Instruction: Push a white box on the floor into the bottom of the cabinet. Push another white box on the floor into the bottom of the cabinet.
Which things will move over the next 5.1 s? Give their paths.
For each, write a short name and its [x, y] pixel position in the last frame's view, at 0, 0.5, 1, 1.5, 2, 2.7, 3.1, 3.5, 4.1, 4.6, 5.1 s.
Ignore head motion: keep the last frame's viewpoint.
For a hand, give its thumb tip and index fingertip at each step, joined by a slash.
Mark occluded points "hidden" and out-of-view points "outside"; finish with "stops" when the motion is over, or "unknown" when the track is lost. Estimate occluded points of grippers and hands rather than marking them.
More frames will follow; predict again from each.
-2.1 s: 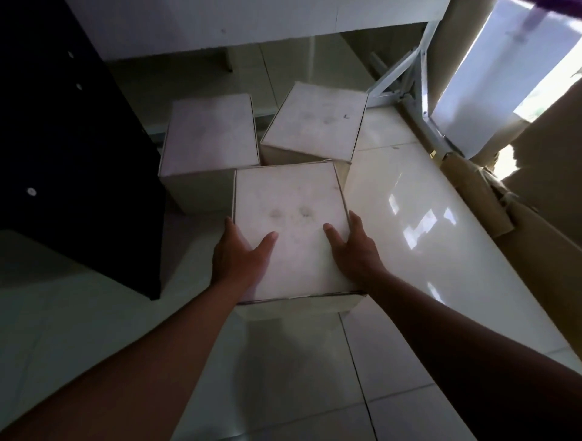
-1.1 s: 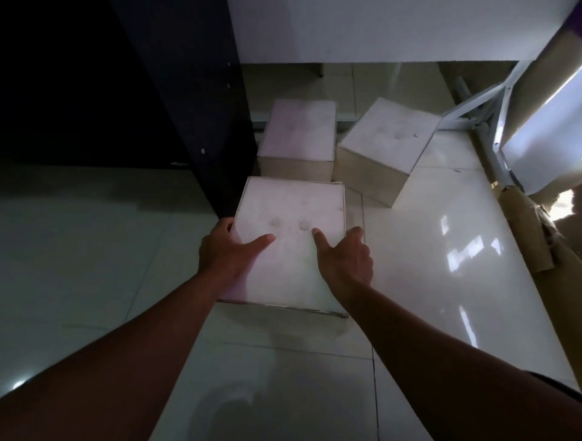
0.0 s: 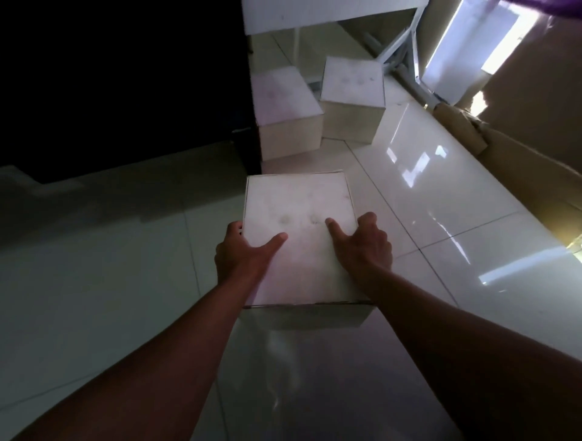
white box: [302, 238] [204, 257] [221, 234] [214, 231] [212, 196] [208, 171] [207, 169] [214, 171] stops
left hand: [286, 230]/[245, 222] [190, 250]/[153, 245] [208, 233]/[172, 231] [232, 288]/[219, 238] [225, 242]/[214, 213] [213, 205]/[203, 178] [213, 203]/[204, 176] [213, 203]/[207, 181] [290, 177]/[287, 167] [391, 103]/[378, 91] outside
right hand: [328, 217]/[356, 224] [237, 232]/[266, 232] [246, 215]/[268, 210] [231, 279]/[236, 238] [232, 238]/[236, 208] [229, 203]/[227, 177] [228, 200]/[227, 174] [229, 199]/[225, 174] [315, 172]/[315, 155] [429, 115]/[432, 101] outside

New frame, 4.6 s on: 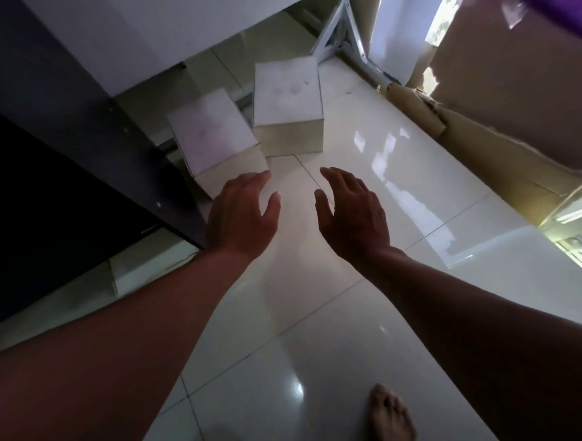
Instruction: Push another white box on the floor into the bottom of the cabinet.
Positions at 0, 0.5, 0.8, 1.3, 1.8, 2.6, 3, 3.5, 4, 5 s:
white box: [288, 98] [288, 98] [288, 98] [288, 98] [286, 99] [303, 82] [326, 71] [315, 92] [293, 208] outside
left hand: [275, 192]/[266, 171] [315, 41]/[295, 36] [287, 6]/[271, 7] [275, 41]/[262, 42] [277, 80]/[248, 79] [291, 58]/[260, 54] [308, 34]/[266, 37] [284, 46]/[227, 51] [249, 166]/[181, 157] outside
right hand: [321, 192]/[326, 168] [367, 37]/[373, 20] [339, 8]/outside [308, 43]/[319, 35] [301, 77]/[319, 68] [319, 56]/[335, 47] [348, 32]/[366, 18] [344, 31]/[371, 15] [323, 145]/[351, 115] [6, 423]/[55, 346]

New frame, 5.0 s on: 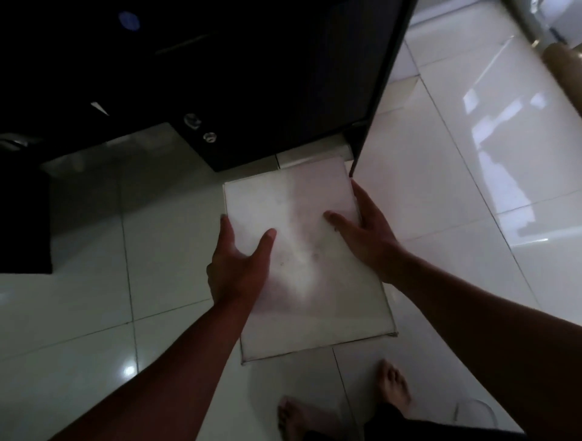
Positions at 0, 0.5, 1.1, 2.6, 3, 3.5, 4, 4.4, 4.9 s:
white box: [301, 255] [262, 253] [264, 245] [247, 199] [242, 176] [242, 168] [242, 165] [247, 173] [247, 173]
left hand: [269, 227]/[219, 212] [236, 240]/[199, 233] [244, 234]/[213, 227] [251, 233]/[244, 213] [243, 205]/[242, 186] [256, 194]/[250, 175] [255, 190]/[249, 171] [289, 200]/[283, 181] [369, 175]/[373, 153]
right hand: [327, 211]/[345, 176] [274, 226]/[286, 198] [275, 222]/[280, 204] [264, 229]/[259, 202] [268, 200]/[271, 180] [276, 189]/[293, 161] [276, 185]/[292, 160] [308, 192]/[312, 172] [403, 176]/[406, 149]

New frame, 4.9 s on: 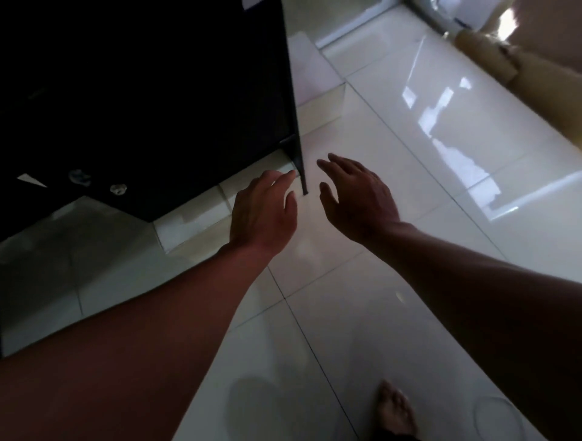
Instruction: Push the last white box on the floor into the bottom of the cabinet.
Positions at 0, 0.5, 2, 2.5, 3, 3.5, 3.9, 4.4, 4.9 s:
white box: [314, 80] [314, 80] [314, 80] [298, 78] [313, 85] [333, 86] [364, 86] [375, 126] [377, 183]
left hand: [289, 192]/[290, 169] [364, 75]/[360, 56] [301, 75]/[284, 77] [295, 72]/[267, 93] [308, 84]/[284, 102] [324, 86]/[293, 102] [357, 80]/[315, 103] [365, 118]/[320, 136] [370, 182]/[318, 207]
right hand: [324, 184]/[321, 158] [418, 62]/[412, 35] [331, 57]/[338, 47] [312, 69]/[318, 64] [331, 79]/[330, 73] [355, 80]/[354, 71] [379, 77]/[394, 68] [394, 118]/[418, 109] [409, 179]/[432, 166]

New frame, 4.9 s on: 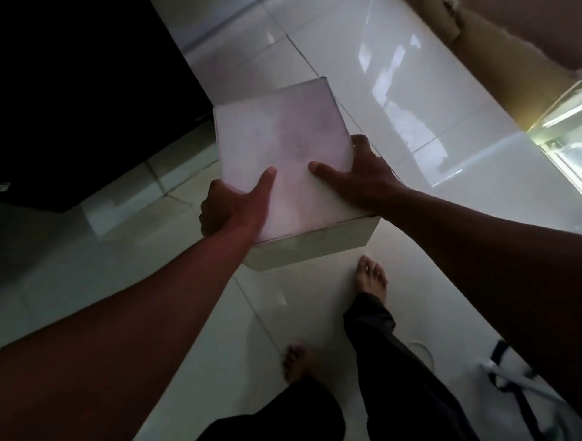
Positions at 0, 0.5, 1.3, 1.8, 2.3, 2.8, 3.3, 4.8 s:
white box: [287, 164] [194, 229] outside [26, 304] [66, 284] [59, 293] [62, 287] [38, 231]
left hand: [274, 165]/[233, 189] [165, 242]/[127, 270] outside [15, 316]/[4, 328] [57, 294]/[46, 304] [84, 324]/[53, 296] [85, 330]/[59, 300] [69, 255]/[40, 239]
right hand: [313, 161]/[344, 144] [215, 226]/[260, 188] outside/[9, 298] [39, 303]/[70, 265] [80, 283]/[100, 253] [86, 321]/[78, 286] [102, 315]/[87, 282] [93, 241]/[96, 210]

